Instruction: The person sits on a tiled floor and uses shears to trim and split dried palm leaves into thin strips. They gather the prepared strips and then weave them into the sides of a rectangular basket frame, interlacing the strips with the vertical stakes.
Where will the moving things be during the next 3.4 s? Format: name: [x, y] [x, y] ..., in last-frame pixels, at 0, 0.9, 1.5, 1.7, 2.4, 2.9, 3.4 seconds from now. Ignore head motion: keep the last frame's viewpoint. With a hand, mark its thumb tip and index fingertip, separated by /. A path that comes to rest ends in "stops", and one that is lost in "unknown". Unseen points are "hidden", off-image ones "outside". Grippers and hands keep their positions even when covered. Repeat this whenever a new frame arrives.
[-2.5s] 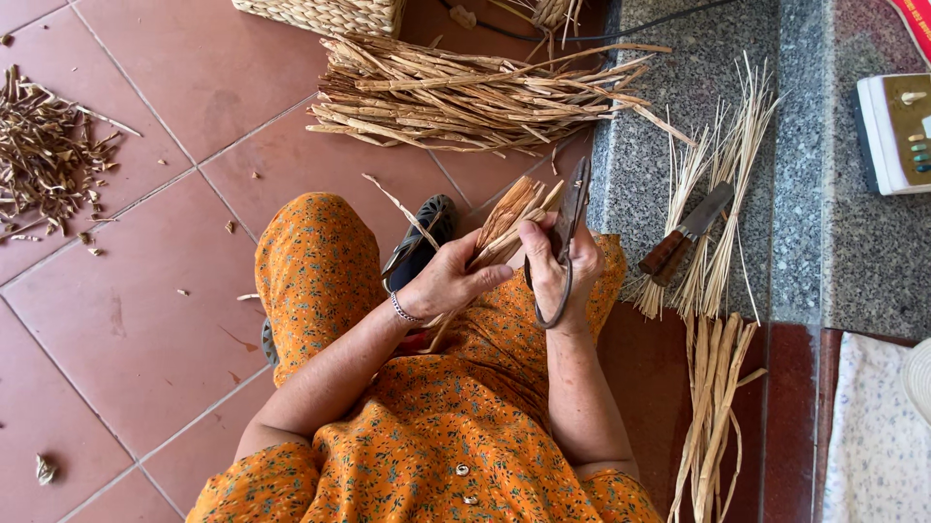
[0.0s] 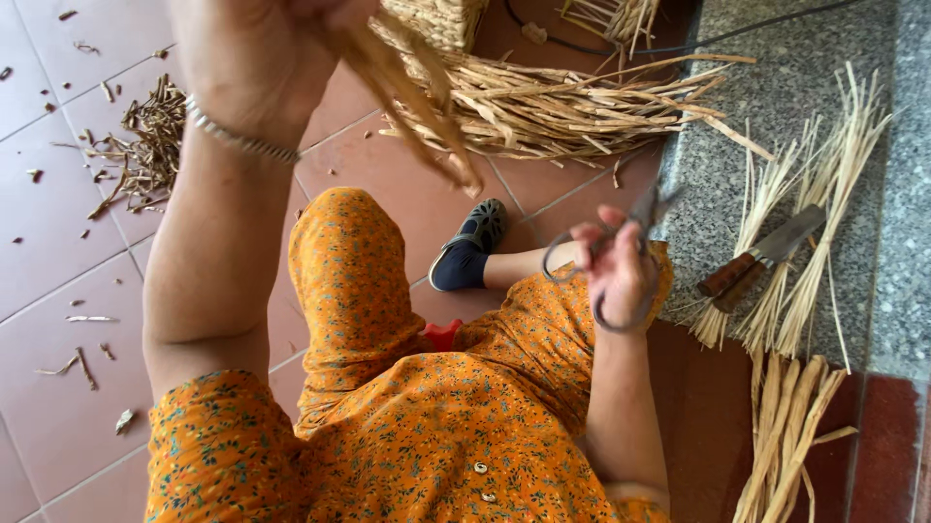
metal shears: [618, 254] [443, 262] [521, 225] [533, 235] [550, 259] [557, 267] [572, 271]
small handful of dried leaf strips: [396, 80] [338, 417] [380, 257] [429, 246] [423, 235] [410, 228] [404, 229]
left hand: outside outside [391, 263]/[394, 243] [448, 254]/[450, 244] [456, 233]/[460, 241] [441, 226]/[446, 233] [433, 224]/[437, 228]
right hand: [639, 232]/[604, 216] [407, 253]/[414, 260] [472, 213]/[483, 211] [477, 223]/[491, 219] [539, 245]/[528, 238] [550, 254]/[532, 245] [567, 255]/[547, 262]

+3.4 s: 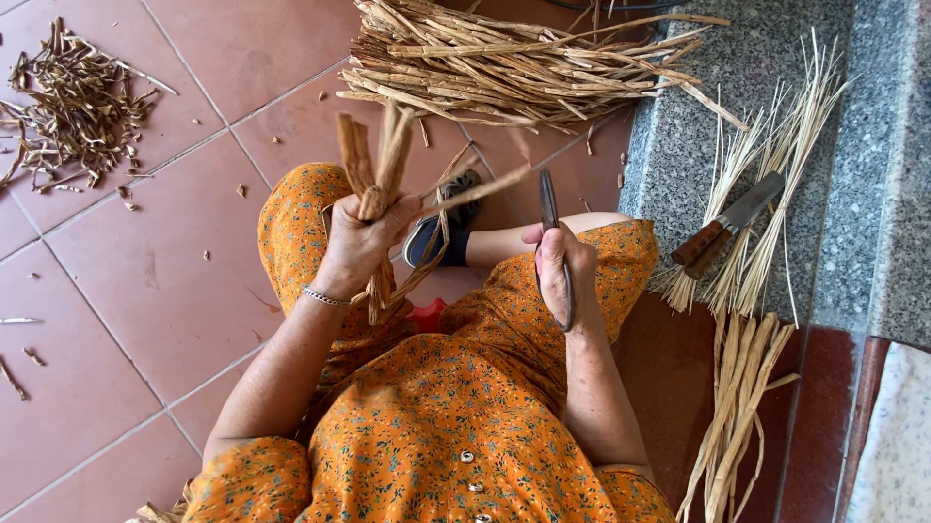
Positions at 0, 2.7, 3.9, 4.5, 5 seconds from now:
metal shears: [554, 244] [676, 400] stops
bundle of trimmed leaf strips: [736, 407] outside [577, 112] [441, 117] [368, 95]
right hand: [554, 231]/[530, 236] [699, 467]/[714, 473] [517, 158]/[564, 102] [473, 210]/[457, 150] [509, 115]/[506, 123]

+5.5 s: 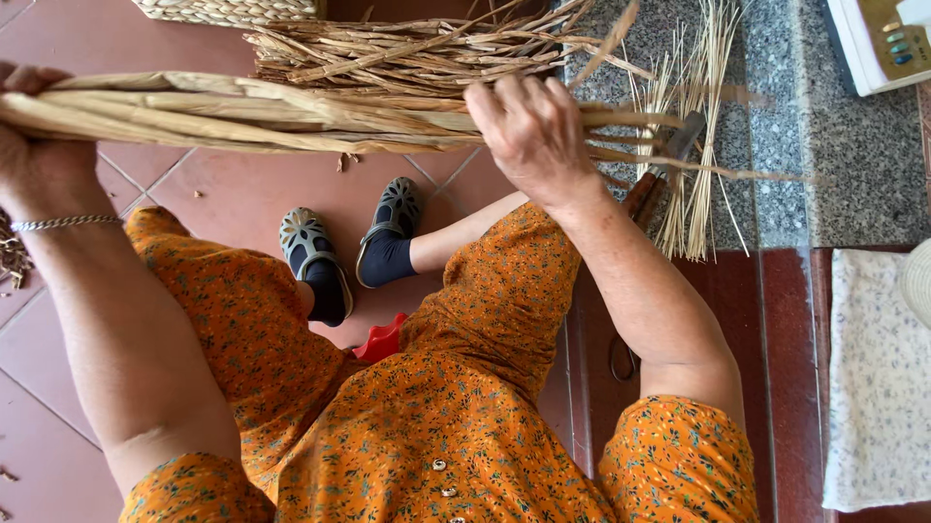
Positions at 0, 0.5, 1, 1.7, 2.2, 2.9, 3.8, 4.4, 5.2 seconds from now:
bundle of trimmed leaf strips: [320, 116] [441, 150] [470, 199] [466, 153] [461, 156] [398, 135] hidden hidden hidden
large pile of dried leaf strips: [415, 55] [415, 55] [415, 55] [415, 55] [415, 55] [355, 44] [374, 100] [376, 115] [346, 76]
left hand: outside [266, 67]/[283, 81] [330, 158]/[347, 165] [349, 151]/[361, 156] [337, 152]/[345, 154] [347, 140]/[331, 157] [369, 171]/[372, 182] [384, 185]/[393, 211] [328, 112]/[356, 102]
right hand: [487, 88]/[486, 85] [600, 228]/[603, 200] [478, 216]/[444, 173] [538, 122]/[529, 122] [538, 141]/[528, 133] [402, 102]/[371, 45] [352, 158]/[360, 142] [346, 125]/[372, 121] [388, 154]/[376, 94]

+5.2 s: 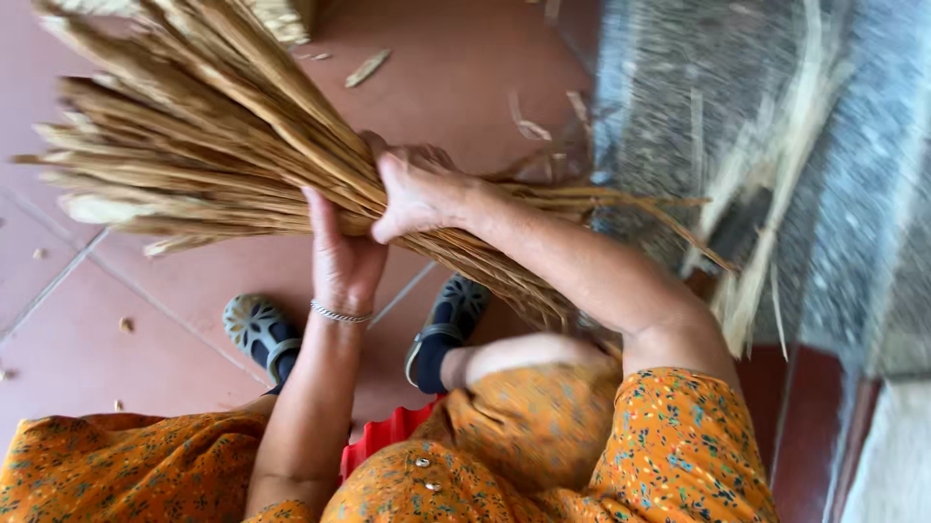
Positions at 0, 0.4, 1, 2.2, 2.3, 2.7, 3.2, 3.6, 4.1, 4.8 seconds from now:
large pile of dried leaf strips: [335, 182] [739, 266] outside [685, 488] [688, 486] [721, 394] stops
single dried leaf strip: hidden hidden hidden hidden hidden [772, 473] [800, 441] [500, 374] [277, 396] [264, 301]
left hand: [309, 195]/[345, 161] [705, 299]/[755, 250] outside [690, 375]/[663, 314] [693, 382]/[677, 323] [547, 337]/[554, 315] [553, 343]/[564, 332] [464, 263]/[487, 281] outside/[11, 357] outside

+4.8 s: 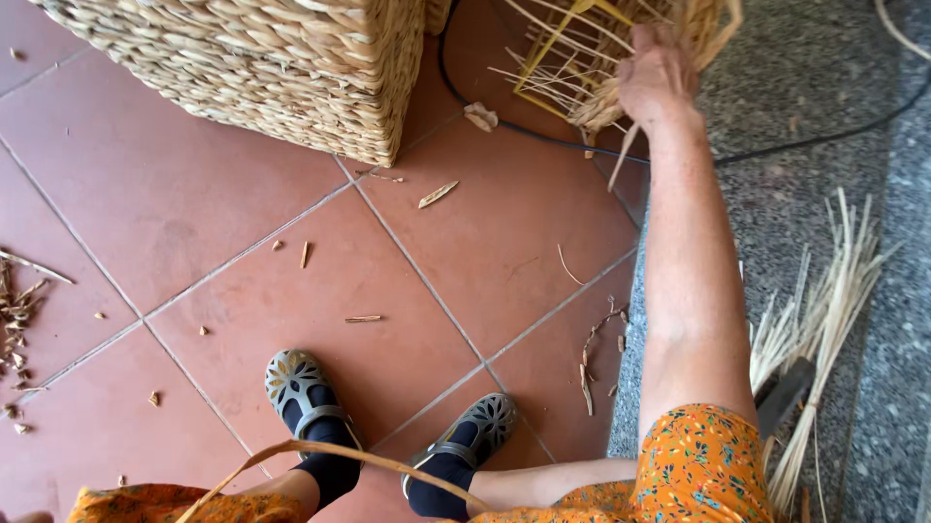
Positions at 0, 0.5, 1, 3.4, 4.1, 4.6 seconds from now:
single dried leaf strip: [313, 447] [303, 475] [298, 479] hidden [194, 462] [193, 381]
partly woven rectangular basket frame: [618, 58] [616, 59] [711, 42] [576, 353] [475, 259] [431, 284]
left hand: [15, 461]/[59, 479] [62, 494]/[93, 496] [91, 490]/[113, 480] unknown
right hand: [631, 68]/[637, 39] [662, 20]/[678, 2] outside [659, 301]/[674, 311] [275, 316]/[304, 268] [617, 363]/[632, 352]

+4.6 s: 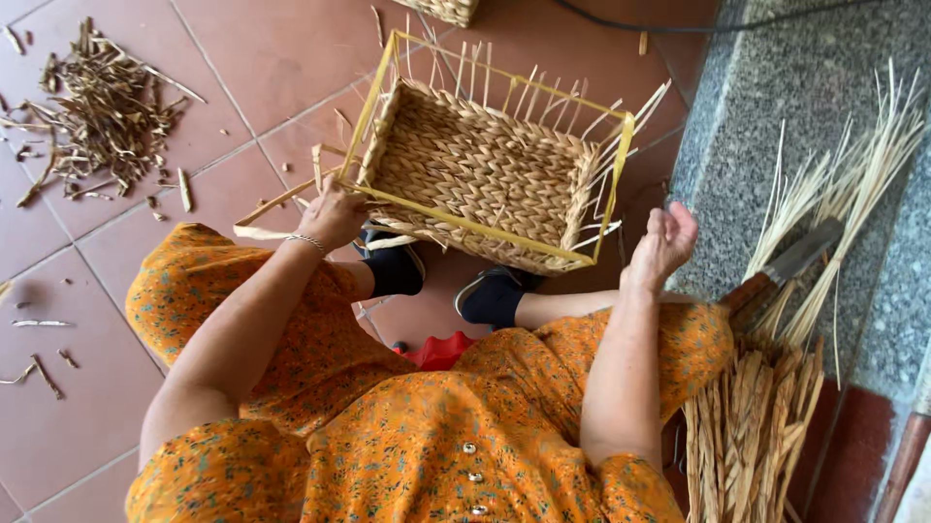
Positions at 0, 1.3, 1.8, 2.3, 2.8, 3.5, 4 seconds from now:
single dried leaf strip: [291, 196] [169, 371] [116, 390] [155, 426] [152, 266] [182, 177] [316, 148]
partly woven rectangular basket frame: [483, 167] [528, 185] [513, 226] [495, 223] [482, 238] [439, 236] [497, 242]
left hand: [369, 211]/[366, 207] [208, 278]/[166, 276] [174, 374]/[193, 325] [215, 367]/[229, 359] [187, 227]/[228, 216] [197, 104]/[224, 150] [352, 135]/[347, 161]
right hand: [652, 210]/[667, 201] [858, 405]/[778, 370] [837, 505]/[764, 422] [773, 459]/[705, 394] [797, 306]/[752, 279] [689, 152]/[683, 133] [689, 177]/[700, 168]

